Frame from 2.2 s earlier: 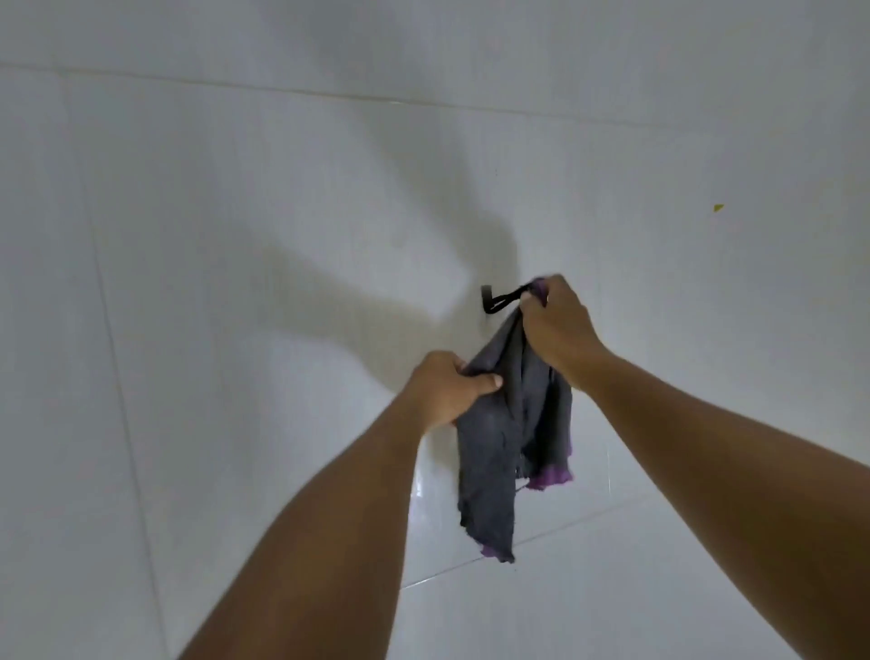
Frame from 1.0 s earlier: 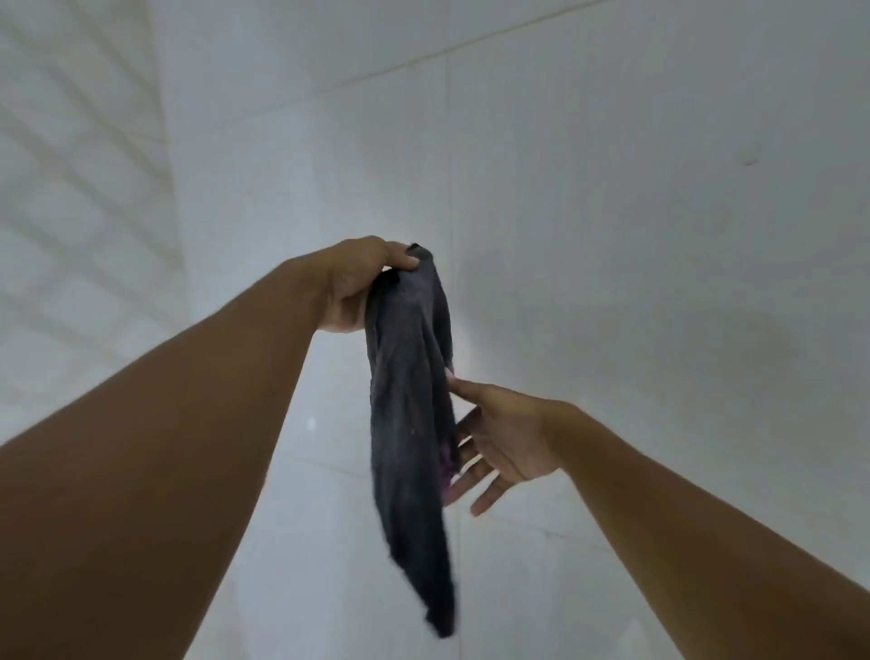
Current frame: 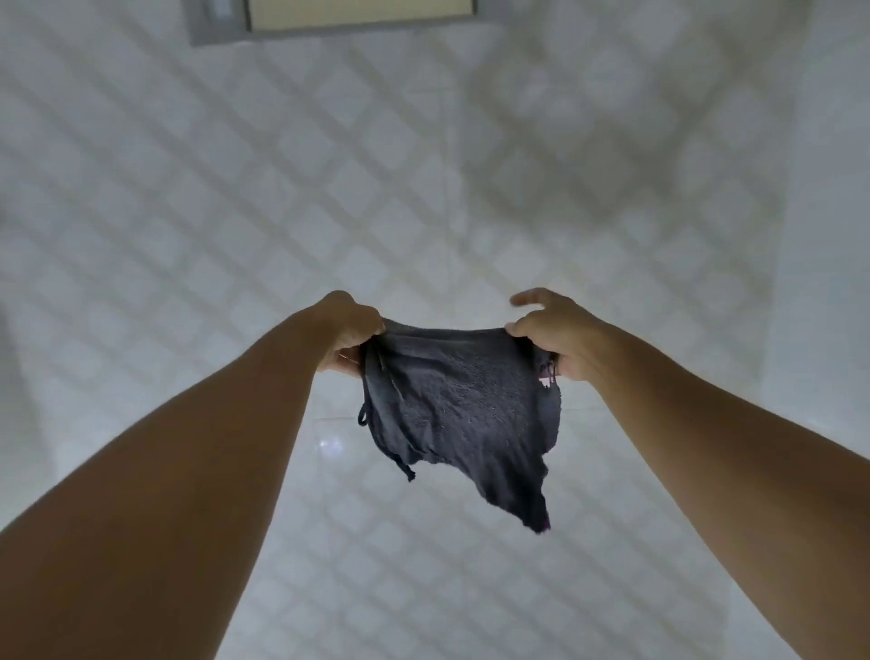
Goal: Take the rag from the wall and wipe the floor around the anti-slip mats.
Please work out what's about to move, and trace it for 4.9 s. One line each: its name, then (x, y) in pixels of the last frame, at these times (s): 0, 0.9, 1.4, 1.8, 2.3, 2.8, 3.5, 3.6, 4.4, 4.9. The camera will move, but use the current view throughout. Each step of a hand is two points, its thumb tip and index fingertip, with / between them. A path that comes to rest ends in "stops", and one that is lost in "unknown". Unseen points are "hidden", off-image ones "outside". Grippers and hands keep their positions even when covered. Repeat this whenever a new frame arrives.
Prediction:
gray and purple rag: (466, 406) (141, 549) outside outside outside outside outside outside outside outside
left hand: (373, 334)/(373, 334) (19, 472)/outside outside outside outside outside outside outside outside outside
right hand: (508, 330)/(505, 312) (206, 455)/(221, 452) outside outside outside outside outside outside outside outside

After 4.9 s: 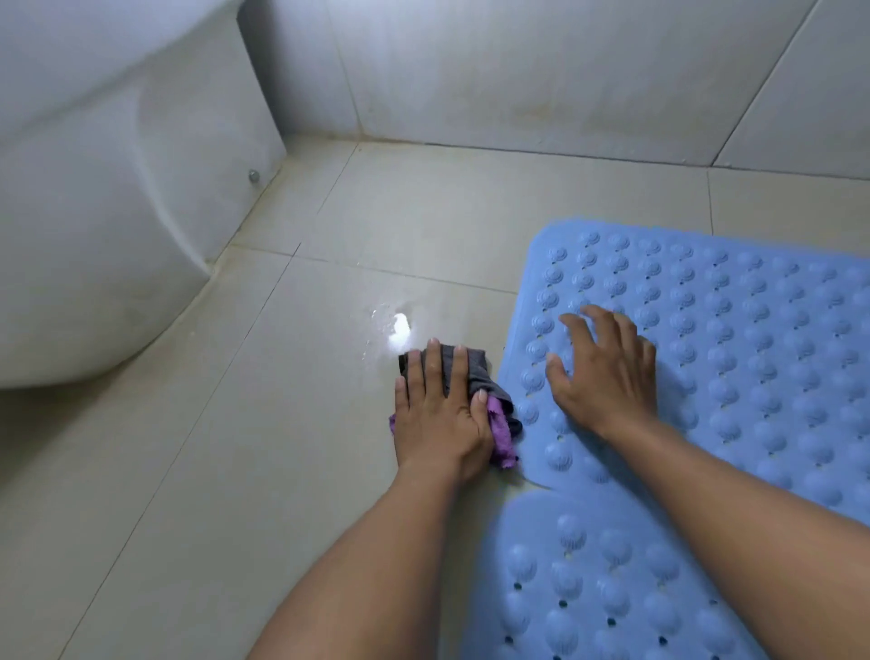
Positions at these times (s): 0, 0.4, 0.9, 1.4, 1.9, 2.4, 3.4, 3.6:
gray and purple rag: (462, 397) (488, 291) (496, 249) (538, 201) (544, 208) (582, 204) outside outside
left hand: (478, 389)/(456, 341) (503, 283)/(488, 248) (522, 282)/(506, 251) (543, 241)/(549, 213) (603, 315)/(585, 280) (608, 308)/(588, 268) outside/(846, 363) outside
right hand: (556, 359)/(569, 325) (566, 327)/(586, 296) (587, 321)/(588, 298) (640, 303)/(644, 281) (666, 273)/(659, 250) (607, 219)/(589, 206) outside outside

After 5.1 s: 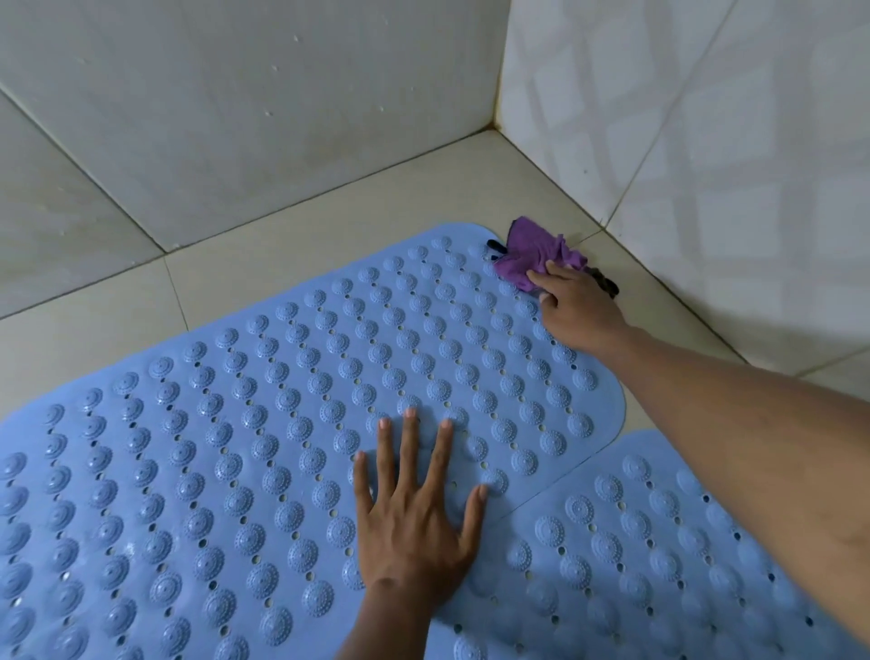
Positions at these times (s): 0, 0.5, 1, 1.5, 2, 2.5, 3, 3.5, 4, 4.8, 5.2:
gray and purple rag: (542, 260) (618, 318) (646, 359) (773, 443) outside outside outside outside outside outside outside
left hand: (480, 487)/(444, 424) (480, 484)/(441, 419) (484, 486)/(443, 420) (510, 528)/(484, 440) outside outside outside outside outside outside outside
right hand: (548, 295)/(535, 274) (608, 327)/(597, 322) (638, 386)/(628, 366) (771, 482)/(752, 447) outside outside outside outside outside outside outside

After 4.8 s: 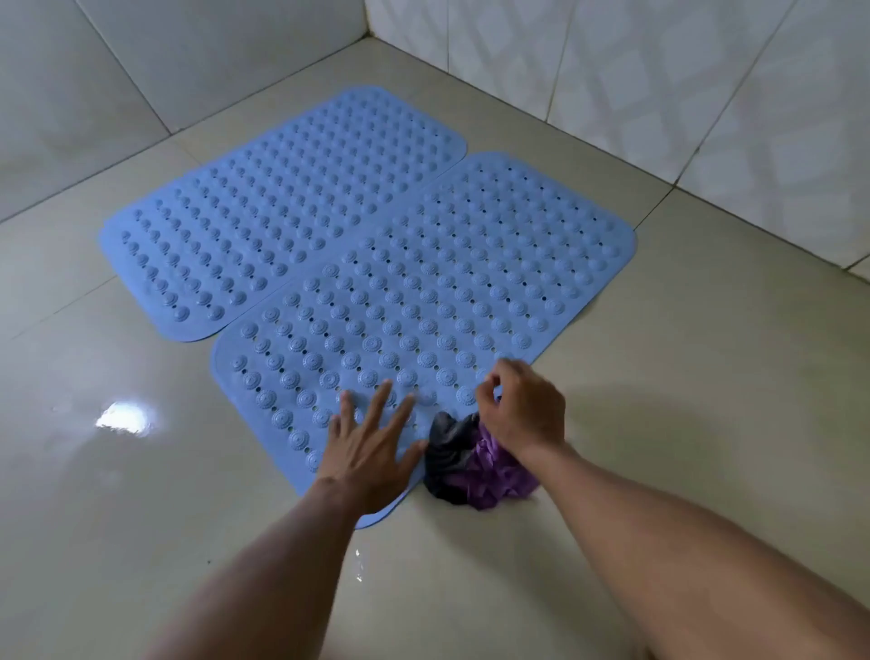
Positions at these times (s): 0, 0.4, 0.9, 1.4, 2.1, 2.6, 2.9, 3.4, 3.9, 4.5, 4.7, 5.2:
gray and purple rag: (478, 463) (506, 458) (440, 513) (349, 565) (262, 471) (249, 463) (231, 442) (204, 410) (189, 376) (188, 380) (192, 385) (169, 415)
left hand: (426, 438)/(407, 389) (485, 471)/(500, 422) (414, 526)/(424, 484) (320, 588)/(330, 541) (247, 493)/(230, 451) (273, 468)/(257, 430) (255, 443)/(238, 405) (226, 404)/(210, 367) (207, 367)/(191, 336) (208, 368)/(209, 335) (211, 371)/(221, 352) (173, 362)/(178, 373)
right hand: (488, 384)/(499, 394) (489, 348)/(490, 328) (467, 368)/(474, 341) (397, 397)/(403, 369) (304, 417)/(302, 380) (308, 401)/(311, 381) (295, 383)/(292, 359) (287, 362)/(289, 341) (284, 353)/(287, 327) (280, 352)/(287, 329) (282, 353)/(287, 328) (236, 363)/(237, 356)

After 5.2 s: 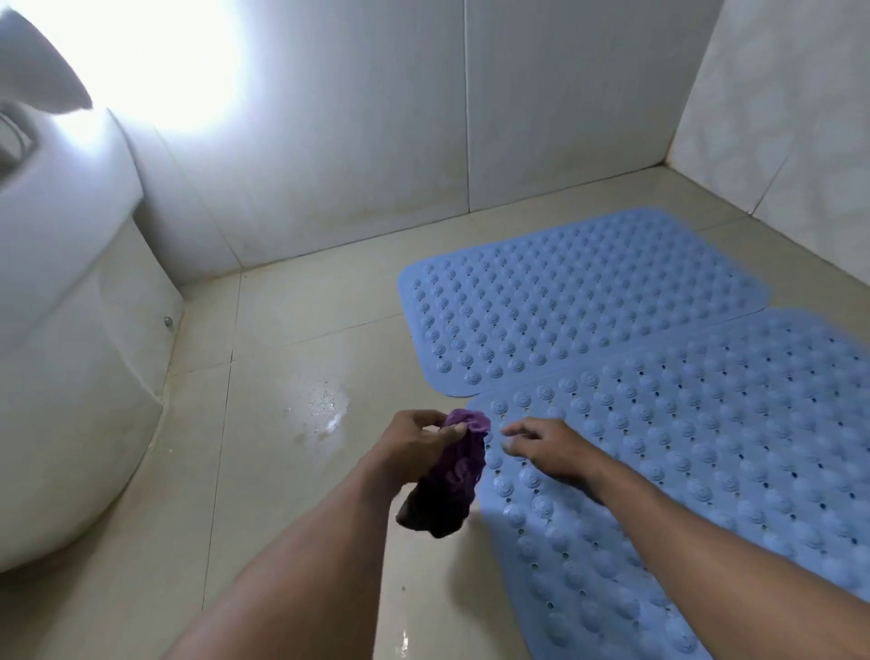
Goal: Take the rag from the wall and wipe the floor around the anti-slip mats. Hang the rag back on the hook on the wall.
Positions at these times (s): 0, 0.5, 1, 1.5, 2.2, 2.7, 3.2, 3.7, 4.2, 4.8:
gray and purple rag: (449, 474) (622, 307) (776, 178) outside hidden hidden hidden hidden hidden hidden
left hand: (468, 426)/(462, 435) (598, 239)/(580, 267) (743, 78)/(658, 98) outside unknown
right hand: (507, 445)/(501, 436) (656, 234)/(672, 280) outside/(853, 137) outside unknown

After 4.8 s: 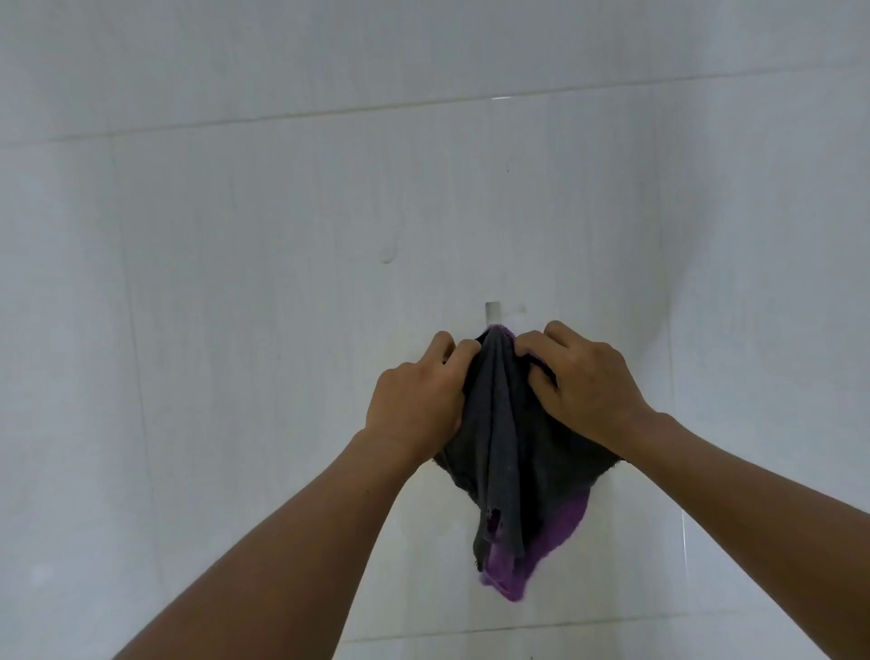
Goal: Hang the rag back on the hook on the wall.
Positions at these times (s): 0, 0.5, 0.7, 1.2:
gray and purple rag: (517, 456) (488, 464) (459, 466) (451, 477)
left hand: (453, 387)/(464, 353) (460, 441)/(469, 409) (437, 530)/(442, 496) outside
right hand: (531, 360)/(518, 351) (503, 466)/(504, 393) (479, 501)/(495, 491) (40, 585)/(62, 543)

